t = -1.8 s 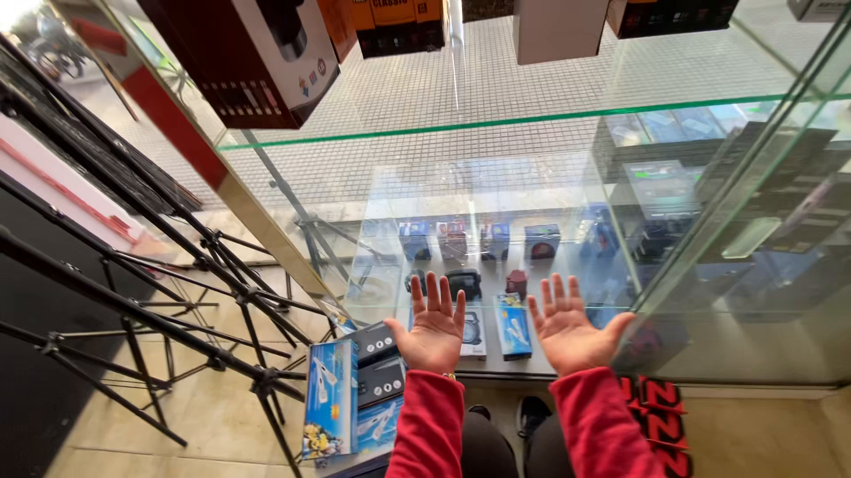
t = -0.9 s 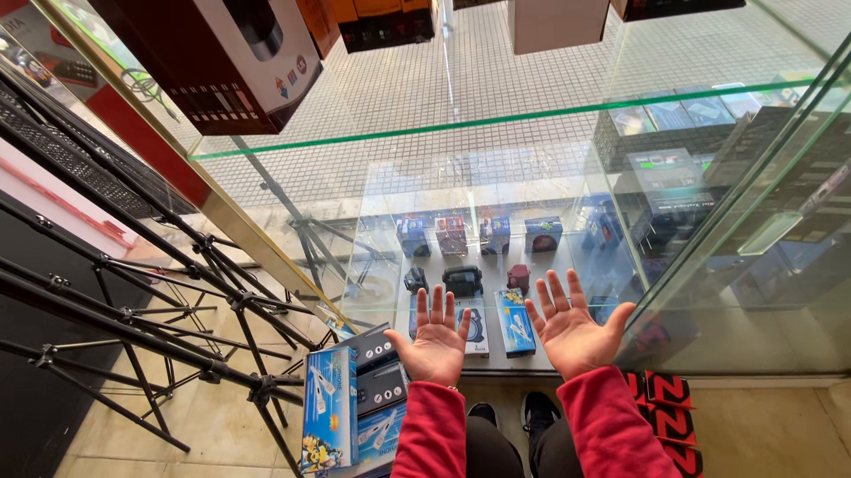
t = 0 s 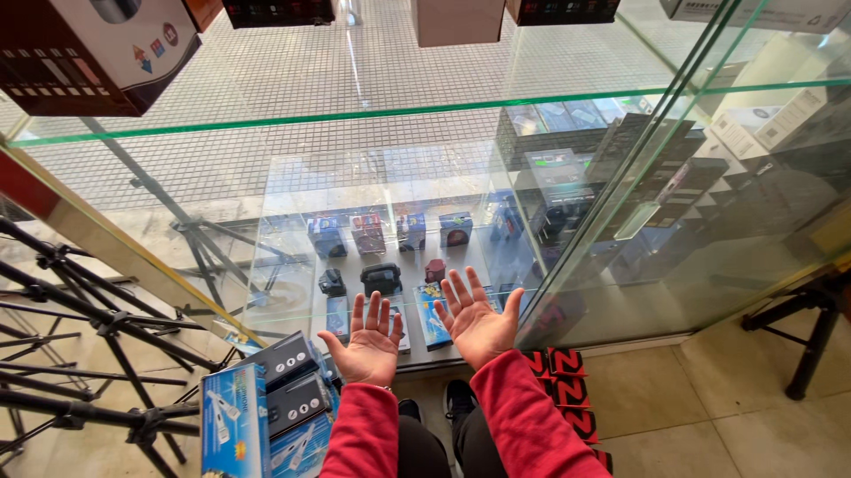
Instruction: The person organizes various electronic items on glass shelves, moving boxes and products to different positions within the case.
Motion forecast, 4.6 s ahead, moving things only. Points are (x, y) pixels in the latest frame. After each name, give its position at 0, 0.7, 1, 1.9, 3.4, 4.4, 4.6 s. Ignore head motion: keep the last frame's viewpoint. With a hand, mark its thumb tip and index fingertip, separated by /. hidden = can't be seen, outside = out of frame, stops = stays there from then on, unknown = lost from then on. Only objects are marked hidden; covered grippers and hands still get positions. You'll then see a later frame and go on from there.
left hand: (317, 332)/(360, 296) (391, 322)/(383, 287) (352, 319)/(370, 282) (294, 338)/(329, 293) (457, 353)/(464, 345) (464, 344)/(468, 356) (462, 343)/(466, 353)
right hand: (524, 288)/(469, 268) (441, 313)/(443, 281) (452, 304)/(432, 278) (529, 287)/(485, 270) outside/(622, 455) (587, 461)/(614, 467) (594, 470)/(620, 472)

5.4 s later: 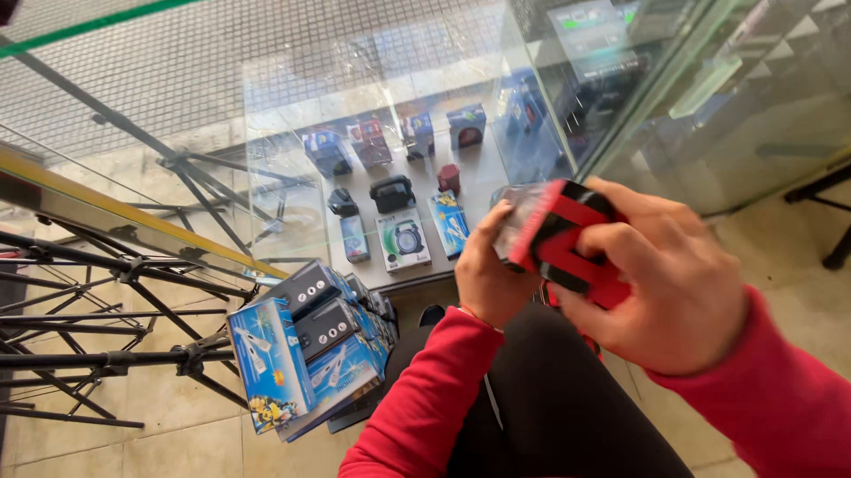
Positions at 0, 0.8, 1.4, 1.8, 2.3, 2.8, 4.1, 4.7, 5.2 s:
tall red and black box: (558, 239) (476, 14) outside outside outside stops
tall red and black box: (613, 313) (613, 313) (613, 313) (613, 313) (613, 313) (613, 313) (600, 233) (442, 66) outside
left hand: (545, 260)/(514, 210) (425, 178)/(395, 148) (422, 195)/(400, 161) (422, 192)/(403, 158) (429, 206)/(413, 166) (501, 280)/(500, 252) (563, 273)/(545, 212) (448, 134)/(423, 106) (445, 41)/(414, 12)
right hand: (559, 275)/(596, 248) (459, 72)/(507, 23) outside outside (530, 229)/(524, 203) (607, 351)/(606, 323) (666, 274)/(666, 280) (445, 141)/(485, 86) (438, 177)/(434, 150)

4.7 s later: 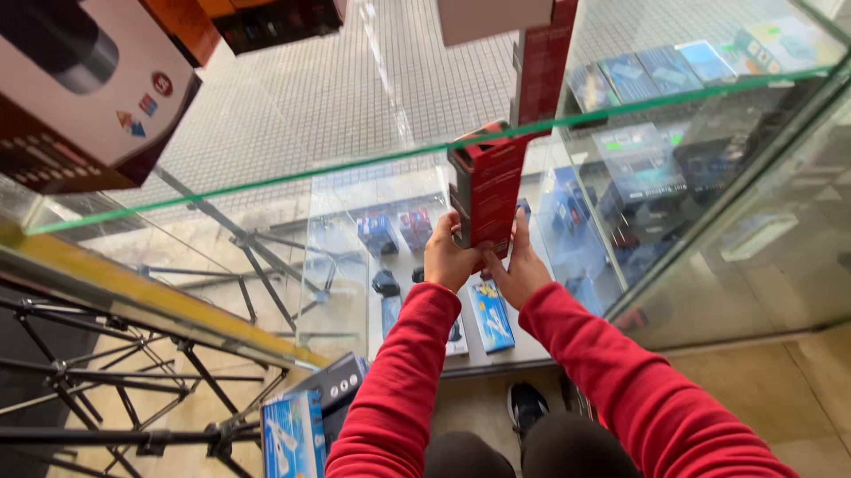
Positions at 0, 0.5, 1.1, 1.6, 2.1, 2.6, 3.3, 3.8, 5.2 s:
tall red and black box: (487, 189) (478, 115) (480, 98) (496, 87) (498, 100) (500, 109) (510, 135) stops
left hand: (490, 246)/(467, 219) (492, 157)/(465, 133) (481, 143)/(462, 127) (495, 132)/(474, 124) (509, 145)/(479, 132) (510, 154)/(485, 127) (502, 249)/(481, 216) (497, 283)/(478, 252) (501, 290)/(487, 258)
right hand: (486, 253)/(527, 207) (479, 277)/(477, 251) (481, 278)/(474, 247) (491, 280)/(473, 247) (496, 283)/(483, 252) (478, 283)/(476, 253) (576, 363)/(568, 356) (672, 411)/(662, 385) outside

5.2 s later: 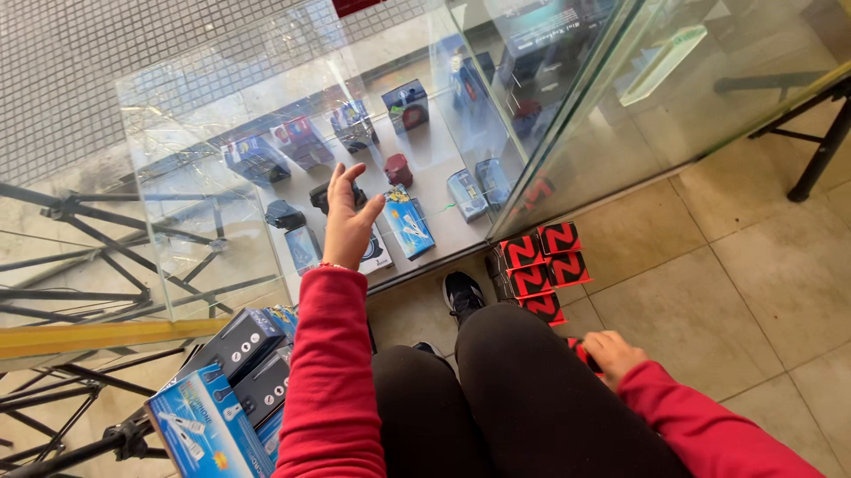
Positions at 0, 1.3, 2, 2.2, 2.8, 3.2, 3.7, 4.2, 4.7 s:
tall red and black box: (582, 355) (379, 59) outside outside outside stops
tall red and black box: (540, 309) (540, 309) (540, 309) (540, 309) (540, 309) (540, 309) (532, 300) (538, 307) (599, 283)
left hand: (386, 197)/(362, 161) (397, 141)/(340, 95) (389, 169)/(382, 154) (385, 171)/(381, 156) (388, 168)/(383, 154) (381, 187)/(377, 172) (374, 223)/(373, 212) (376, 224)/(375, 213) (369, 222)/(370, 209)
right hand: (578, 366)/(588, 348) (364, 154)/(421, 83) (359, 7)/outside outside (390, 114)/(431, 63) (571, 290)/(567, 276) (542, 320)/(529, 304) (550, 320)/(546, 308) (598, 320)/(605, 241)

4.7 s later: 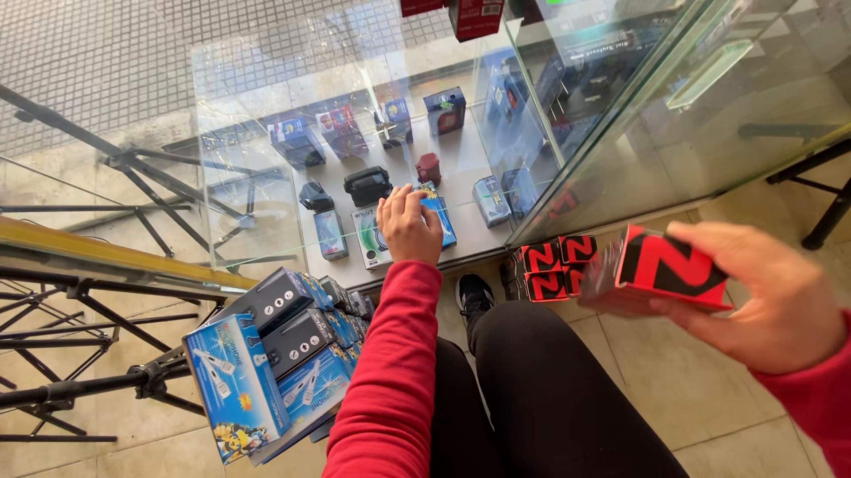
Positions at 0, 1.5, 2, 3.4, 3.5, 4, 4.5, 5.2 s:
tall red and black box: (654, 272) (423, 5) (410, 2) outside outside (418, 5) stops
tall red and black box: (577, 279) (577, 279) (577, 279) (577, 279) (577, 279) (577, 279) (577, 279) (609, 325)
right hand: (648, 308)/(663, 235) (429, 85)/(457, 40) (402, 76)/(446, 39) (413, 49)/(426, 52) (414, 48)/(425, 50) (499, 233)/(503, 227) (585, 313)/(576, 277) (641, 340)/(628, 301)

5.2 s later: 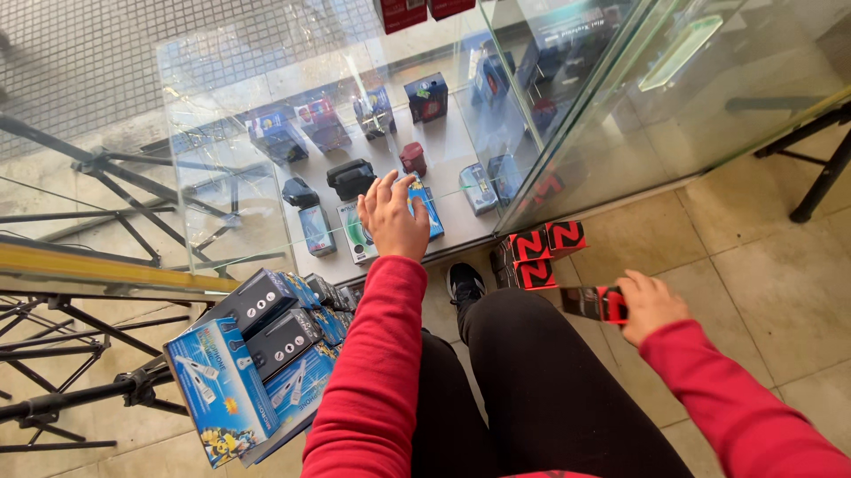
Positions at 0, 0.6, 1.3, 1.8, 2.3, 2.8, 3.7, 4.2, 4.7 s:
tall red and black box: (597, 304) (473, 213) (369, 55) outside (441, 6) stops
tall red and black box: (535, 275) (535, 275) (535, 275) (535, 275) (535, 275) (535, 275) (597, 291) (620, 198) (427, 102)
left hand: (415, 202)/(411, 179) (480, 240)/(437, 167) (427, 181)/(388, 136) (423, 182)/(412, 155) (424, 181)/(408, 150) (424, 186)/(415, 164) (434, 192)/(423, 163) (515, 257)/(512, 197) (431, 197)/(395, 159)
right hand: (629, 317)/(616, 279) (506, 233)/(523, 143) (397, 137)/(462, 70) (438, 25)/outside (440, 76)/(495, 39) (549, 279)/(553, 273) (608, 296)/(626, 286) (658, 244)/(697, 127) (400, 102)/outside

